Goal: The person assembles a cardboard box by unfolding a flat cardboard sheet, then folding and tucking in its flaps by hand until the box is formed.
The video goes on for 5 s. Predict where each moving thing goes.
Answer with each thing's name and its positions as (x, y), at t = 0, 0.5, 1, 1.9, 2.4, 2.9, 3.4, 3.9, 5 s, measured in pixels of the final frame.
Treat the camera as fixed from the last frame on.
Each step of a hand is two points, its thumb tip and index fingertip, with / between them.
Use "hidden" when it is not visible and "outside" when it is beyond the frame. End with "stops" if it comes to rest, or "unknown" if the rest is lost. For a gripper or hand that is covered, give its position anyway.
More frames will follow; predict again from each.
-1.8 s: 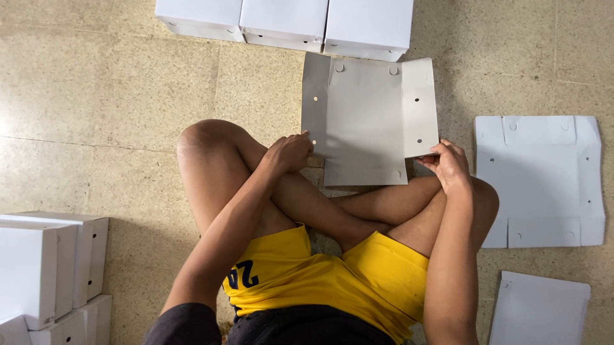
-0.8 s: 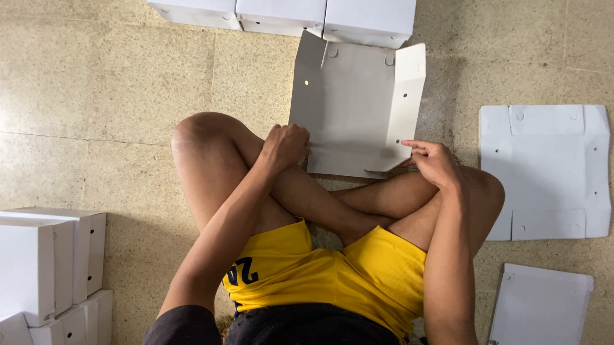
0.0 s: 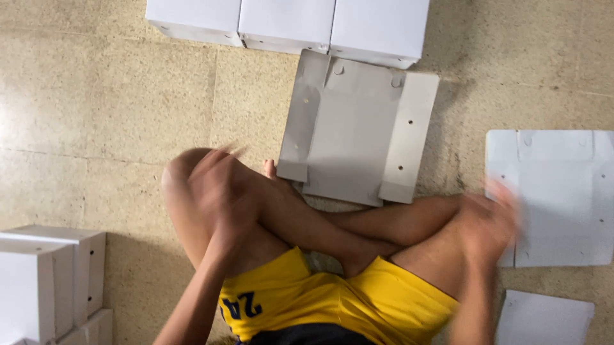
grey and white cardboard box blank: (355, 131) (355, 131) (355, 131) (355, 131) (360, 137) (360, 145) (359, 143) (354, 136) (356, 134)

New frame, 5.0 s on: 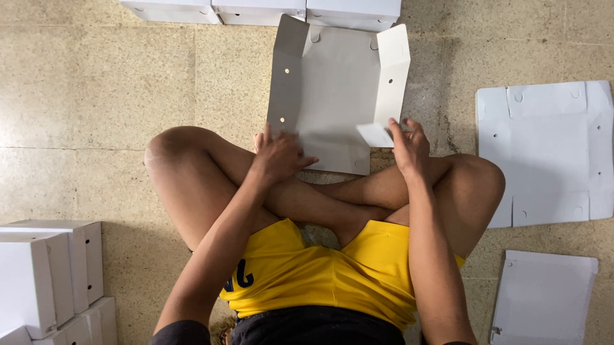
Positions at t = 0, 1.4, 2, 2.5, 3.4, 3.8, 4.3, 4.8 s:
grey and white cardboard box blank: (339, 98) (330, 85) (328, 94) (328, 89) (331, 94) (335, 101) stops
left hand: (316, 160)/(300, 154) (337, 153)/(333, 105) (348, 143)/(351, 112) (348, 143)/(348, 113) (291, 84)/(282, 74) (313, 76)/(307, 70) (290, 110)/(286, 73) (303, 136)/(307, 87)
right hand: (389, 123)/(405, 123) (343, 152)/(351, 126) (360, 83)/(366, 60) (359, 69)/(367, 45) (352, 116)/(360, 93) (353, 113)/(358, 98) (351, 112)/(352, 85) (351, 114)/(352, 85)

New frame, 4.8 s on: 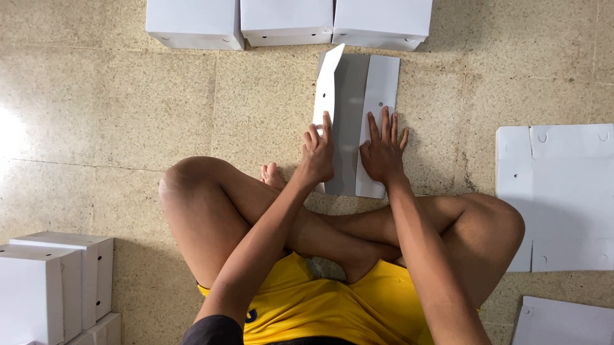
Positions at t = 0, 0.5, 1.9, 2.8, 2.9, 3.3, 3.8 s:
grey and white cardboard box blank: (356, 125) (352, 125) (355, 126) (354, 133) (354, 143) (354, 140) (353, 127)
left hand: (317, 163)/(323, 115) (308, 157)/(308, 109) (342, 113)/(336, 85) (285, 147)/(283, 116) (287, 160)/(305, 135) (292, 188)/(303, 174) (300, 191)/(302, 180)
right hand: (367, 144)/(369, 115) (367, 143)/(370, 114) (377, 128)/(381, 101) (407, 176)/(427, 151) (417, 186)/(429, 153) (424, 201)/(410, 175) (408, 165)/(426, 149)

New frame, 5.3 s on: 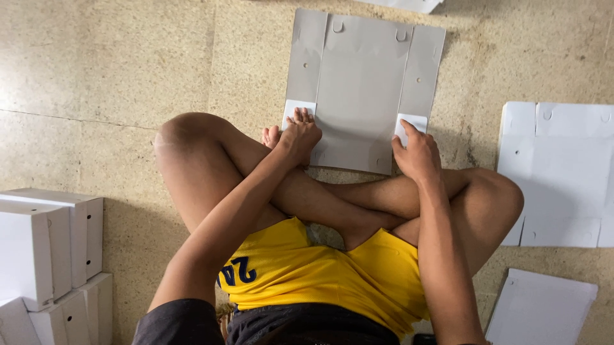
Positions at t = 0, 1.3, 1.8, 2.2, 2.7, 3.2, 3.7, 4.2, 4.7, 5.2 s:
grey and white cardboard box blank: (361, 94) (364, 79) (364, 80) (365, 82) (364, 80) (364, 76) (362, 81) (352, 97) (356, 101) (343, 97)
left hand: (306, 139)/(310, 112) (335, 121)/(312, 84) (351, 131)/(326, 91) (353, 133)/(327, 95) (355, 133)/(354, 101) (343, 128)/(329, 96) (348, 131)/(331, 95) (311, 104)/(262, 89) (302, 121)/(255, 96) (284, 109)/(267, 81)
right hand: (398, 140)/(403, 125) (366, 132)/(412, 105) (364, 135)/(413, 104) (373, 132)/(413, 105) (373, 127)/(388, 100) (370, 125)/(387, 101) (387, 119)/(413, 102) (412, 121)/(414, 123) (399, 154)/(402, 138) (414, 115)/(421, 121)

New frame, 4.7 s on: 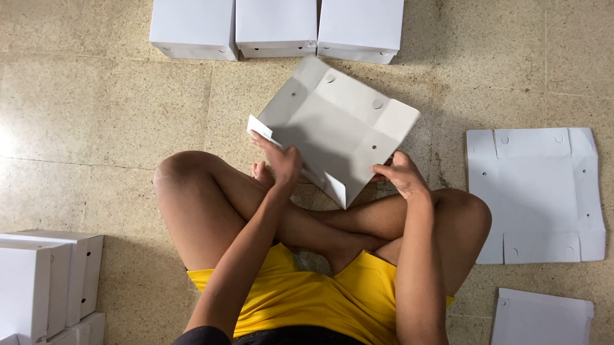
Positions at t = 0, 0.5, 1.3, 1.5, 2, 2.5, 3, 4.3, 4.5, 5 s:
grey and white cardboard box blank: (334, 129) (324, 128) (327, 132) (323, 133) (342, 147) (341, 132) (336, 112) (348, 101) (351, 97) (348, 95)
left hand: (291, 150)/(250, 131) (274, 140)/(259, 118) (298, 183)/(310, 173) (292, 173)/(306, 168) (271, 148)/(280, 146) (297, 179)/(298, 179) (296, 147)/(298, 147) (312, 160)/(329, 142) (315, 160)/(329, 140) (318, 162)/(328, 137)
right hand: (375, 169)/(377, 157) (387, 139)/(395, 145) (406, 142)/(393, 167) (388, 139)/(391, 161) (416, 151)/(420, 155) (383, 179)/(404, 170) (371, 172)/(374, 159) (367, 171)/(369, 154) (371, 167)/(369, 141) (350, 169)/(353, 137)

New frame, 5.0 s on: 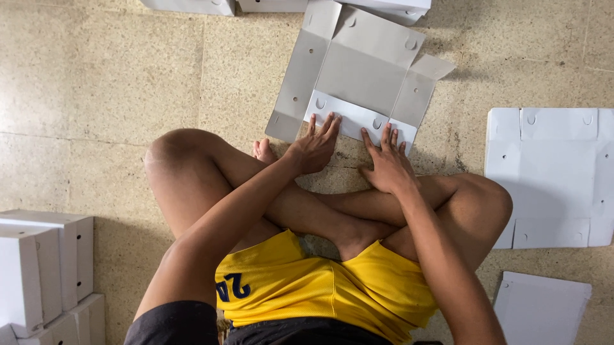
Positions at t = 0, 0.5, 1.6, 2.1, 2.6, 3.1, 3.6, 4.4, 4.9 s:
grey and white cardboard box blank: (361, 78) (366, 79) (366, 95) (367, 93) (359, 95) stops
left hand: (322, 153)/(335, 126) (325, 151)/(342, 121) (282, 155)/(292, 120) (302, 129)/(303, 104) (315, 149)/(307, 145) (319, 139)/(308, 127) (324, 143)/(309, 125) (335, 144)/(307, 126) (341, 145)/(309, 124)
right hand: (359, 165)/(364, 129) (350, 167)/(371, 131) (381, 151)/(389, 140) (386, 147)/(398, 115) (380, 144)/(387, 136) (382, 150)/(401, 129) (374, 146)/(398, 127) stops

